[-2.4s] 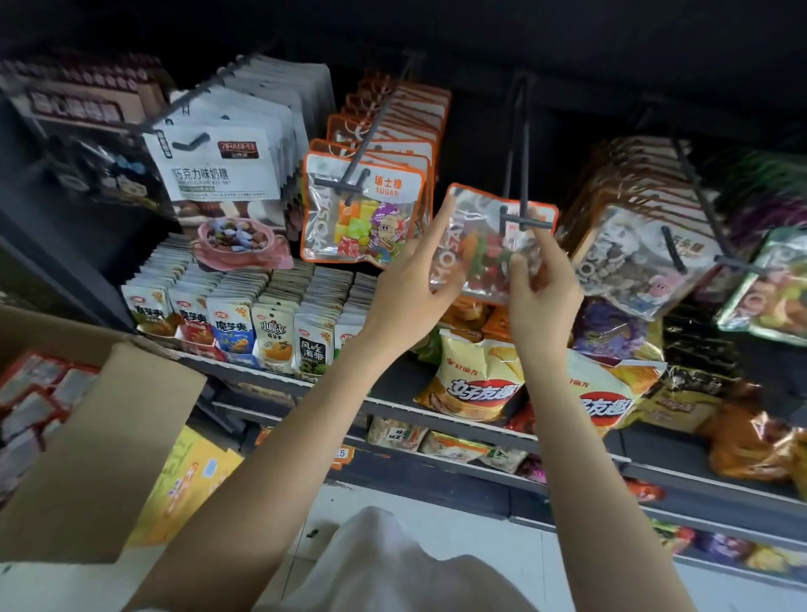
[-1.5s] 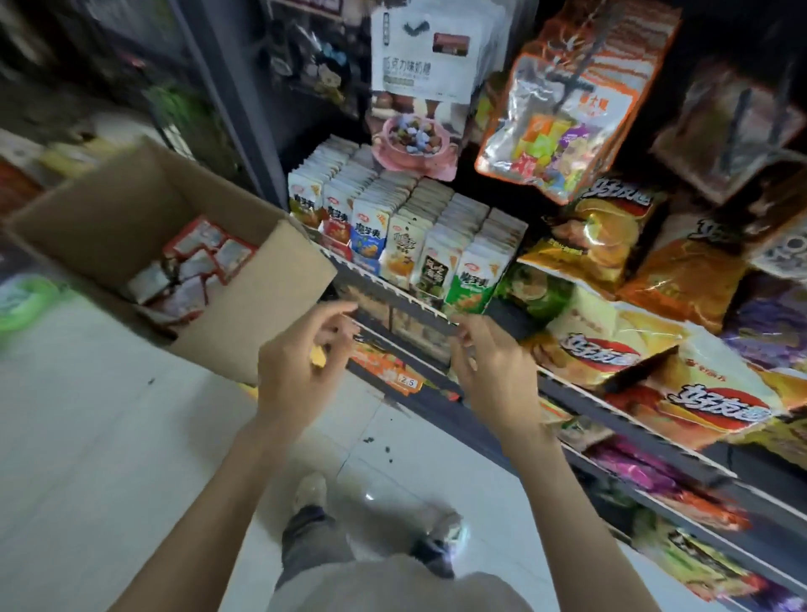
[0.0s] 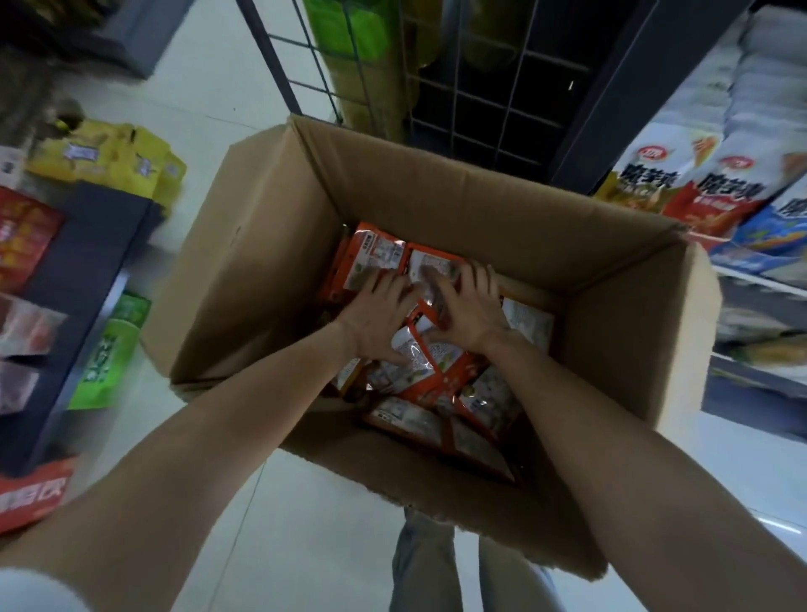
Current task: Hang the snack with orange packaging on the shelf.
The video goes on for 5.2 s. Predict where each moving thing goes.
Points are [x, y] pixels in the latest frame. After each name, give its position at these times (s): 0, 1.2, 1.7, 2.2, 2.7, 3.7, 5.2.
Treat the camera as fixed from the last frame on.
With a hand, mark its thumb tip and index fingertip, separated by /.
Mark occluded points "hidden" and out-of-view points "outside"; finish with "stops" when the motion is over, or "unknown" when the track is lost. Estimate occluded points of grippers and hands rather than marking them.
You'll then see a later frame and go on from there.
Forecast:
orange jelly bean packet: hidden [528, 287] [704, 341] outside hidden hidden hidden
orange jelly bean packet: hidden [532, 300] [551, 377] hidden hidden hidden hidden
orange vitamin C gummy packet: hidden [372, 269] [408, 340] [673, 501] outside outside hidden
orange jelly bean packet: [372, 259] [390, 240] [420, 281] [676, 387] outside outside hidden
left hand: [414, 361]/[420, 279] [377, 233]/[365, 216] [405, 273]/[418, 263] [725, 421]/[685, 375] unknown
right hand: [422, 337]/[431, 262] [558, 287]/[556, 273] [644, 380]/[621, 339] outside unknown

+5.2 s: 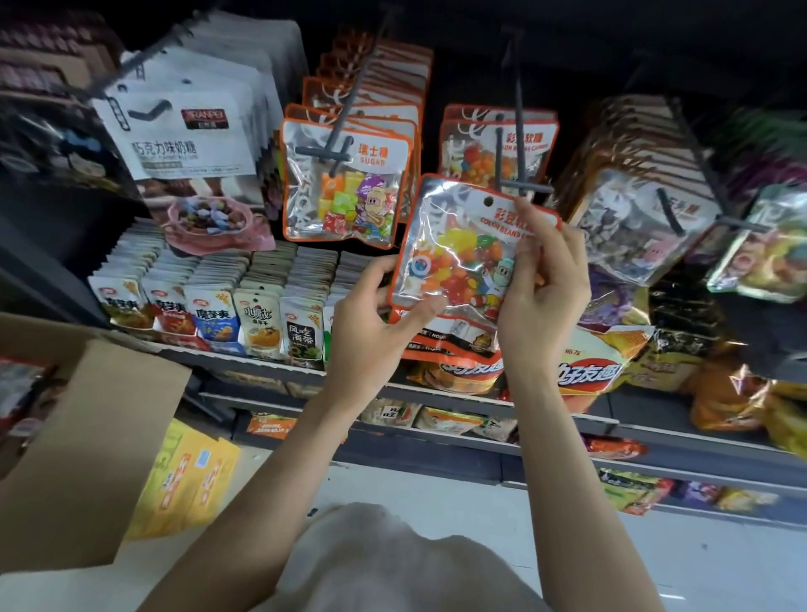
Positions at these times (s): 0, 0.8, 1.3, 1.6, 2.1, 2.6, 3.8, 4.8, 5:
orange jelly bean packet: [467, 259] [523, 222] [488, 237] [484, 163] [518, 142] stops
orange vitamin C gummy packet: [444, 331] [385, 312] [389, 319] [378, 311] [414, 303] [473, 280] [486, 247] [504, 169] [504, 169]
orange jelly bean packet: [446, 315] [396, 298] [397, 305] [388, 298] [432, 308] [531, 308] [577, 247] [497, 254] [504, 255]
left hand: [446, 300]/[418, 260] [379, 306]/[358, 277] [385, 312]/[363, 282] [373, 308]/[353, 279] [410, 318]/[385, 279] [479, 306]/[476, 281] [471, 253]/[450, 195] [459, 240]/[481, 243] [458, 221]/[479, 229]
right hand: [531, 238]/[522, 203] [570, 207]/[560, 167] [519, 203]/[523, 192] [514, 166]/[521, 131] [451, 304]/[472, 292] [534, 299]/[568, 289] [558, 238]/[570, 242] [464, 294]/[475, 264] [518, 261]/[543, 220]

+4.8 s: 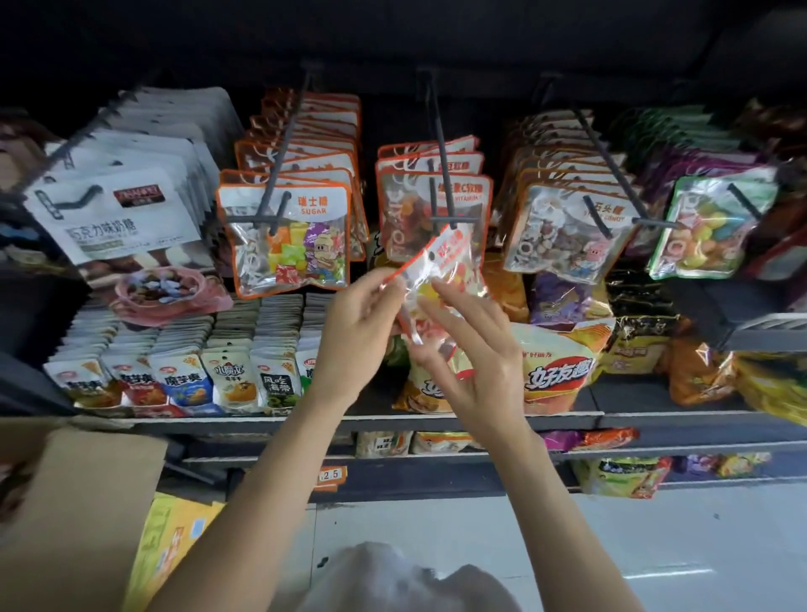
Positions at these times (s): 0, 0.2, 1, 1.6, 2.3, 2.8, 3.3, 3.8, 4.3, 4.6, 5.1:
orange jelly bean packet: [439, 288] [447, 286] [430, 194] stops
orange jelly bean packet: hidden hidden hidden hidden [67, 504] [67, 504] [67, 504] [60, 532] outside [15, 453] [192, 468]
orange jelly bean packet: hidden hidden hidden hidden hidden hidden hidden hidden outside outside [24, 529]
left hand: [406, 275]/[426, 276] [400, 259]/[421, 264] [421, 230]/[414, 167] [281, 369]/[293, 348] outside outside outside outside outside outside [10, 520]/outside
right hand: [419, 327]/[426, 294] [466, 286]/[482, 244] [450, 215]/[469, 155] [373, 368]/[366, 361] outside outside [6, 541]/[41, 476] [22, 523]/[53, 487] outside outside [144, 507]/[212, 461]

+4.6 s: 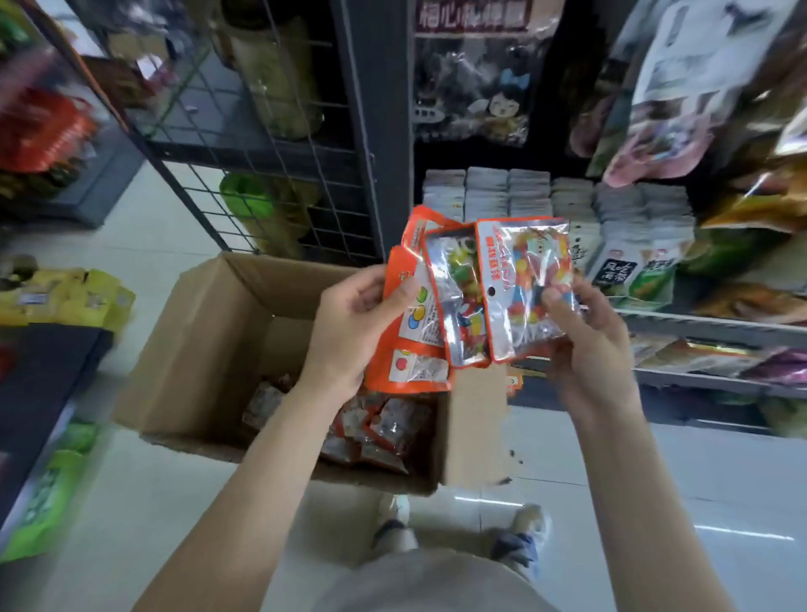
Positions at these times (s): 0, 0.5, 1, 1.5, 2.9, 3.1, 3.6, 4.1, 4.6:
orange jelly bean packet: [527, 288] [756, 310] outside outside outside outside outside outside outside
orange jelly bean packet: [469, 297] outside outside outside outside outside outside outside outside
orange jelly bean packet: [426, 284] [787, 317] outside outside outside outside outside outside outside
orange vitamin C gummy packet: [410, 347] [729, 390] outside hidden hidden hidden outside outside outside
left hand: [417, 286]/[419, 272] [755, 315]/[778, 298] outside outside outside outside outside outside outside
right hand: [543, 292]/[549, 278] outside outside outside outside outside outside outside outside

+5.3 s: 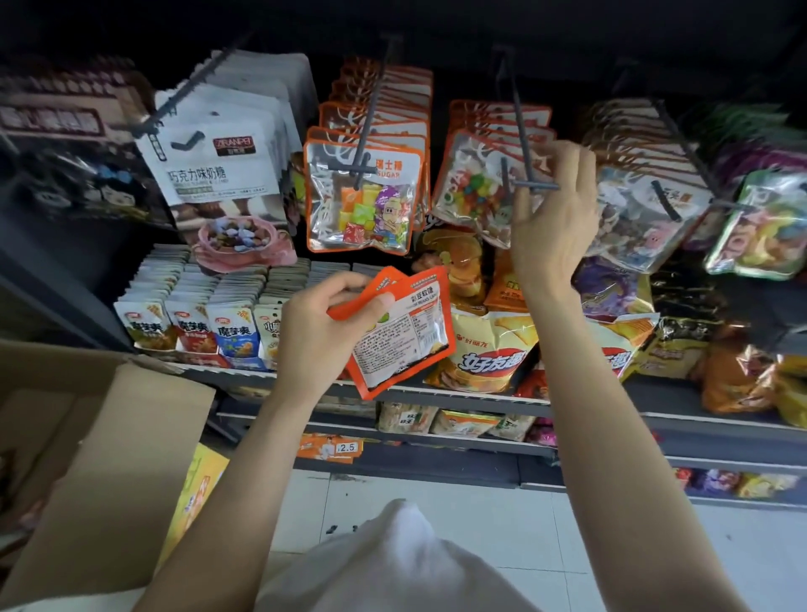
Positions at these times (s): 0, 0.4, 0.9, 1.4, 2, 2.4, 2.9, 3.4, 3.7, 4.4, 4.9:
orange jelly bean packet: [485, 187] [500, 175] [500, 175] [500, 175] [500, 175] [500, 175] [500, 175] hidden hidden hidden hidden
orange jelly bean packet: [403, 333] [421, 332] [450, 297] [471, 300] [473, 284] [505, 249] [505, 239] [500, 194] [501, 176] [501, 176] hidden
orange vitamin C gummy packet: [378, 303] [399, 286] [409, 336] [403, 334] [409, 283] [425, 285] [423, 285] [387, 270] [403, 280] [490, 260] [493, 213]
left hand: [393, 295]/[384, 291] [416, 292]/[399, 272] [403, 280]/[401, 267] [422, 304]/[415, 274] [443, 232]/[433, 224] [460, 237]/[451, 218] [456, 228]/[451, 214] [387, 223]/[392, 215] [393, 236]/[391, 224] [480, 277]/[469, 206] [473, 241]/[463, 164]
right hand: [534, 182]/[547, 157] [444, 328]/[457, 297] [473, 308]/[464, 320] [438, 333]/[439, 327] [473, 298]/[508, 250] [505, 259]/[531, 211] [504, 253]/[533, 200] [497, 210]/[518, 185] [422, 335]/[465, 245] [543, 236]/[551, 204] [492, 230]/[527, 184]

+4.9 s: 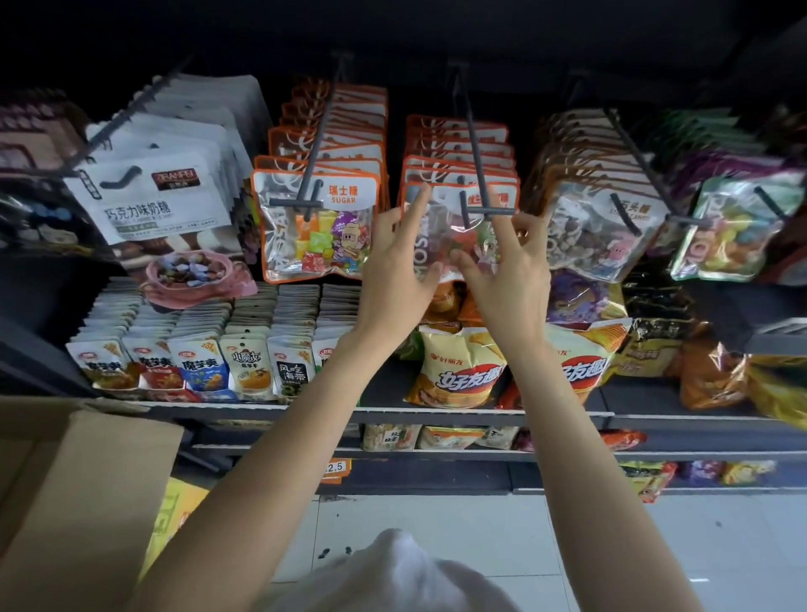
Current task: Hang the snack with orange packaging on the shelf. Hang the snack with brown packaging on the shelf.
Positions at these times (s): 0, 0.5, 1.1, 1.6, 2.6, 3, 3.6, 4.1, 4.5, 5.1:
orange vitamin C gummy packet: [460, 227] [455, 211] stops
orange vitamin C gummy packet: hidden hidden hidden outside [73, 487] [5, 479] outside outside outside [213, 453]
orange candy packet: hidden hidden hidden outside [8, 567] outside outside outside outside [84, 600]
brown-edged snack packet: hidden hidden outside outside outside outside outside outside outside [70, 604]
left hand: [438, 263]/[420, 186] [446, 269]/[427, 200] [12, 560]/[36, 527] outside outside outside outside outside outside [75, 506]/[70, 514]
right hand: [456, 250]/[487, 202] [491, 252]/[502, 216] [184, 476]/[182, 456] outside [19, 570]/[10, 520] [14, 462]/[15, 456] outside outside outside [186, 459]/[256, 359]

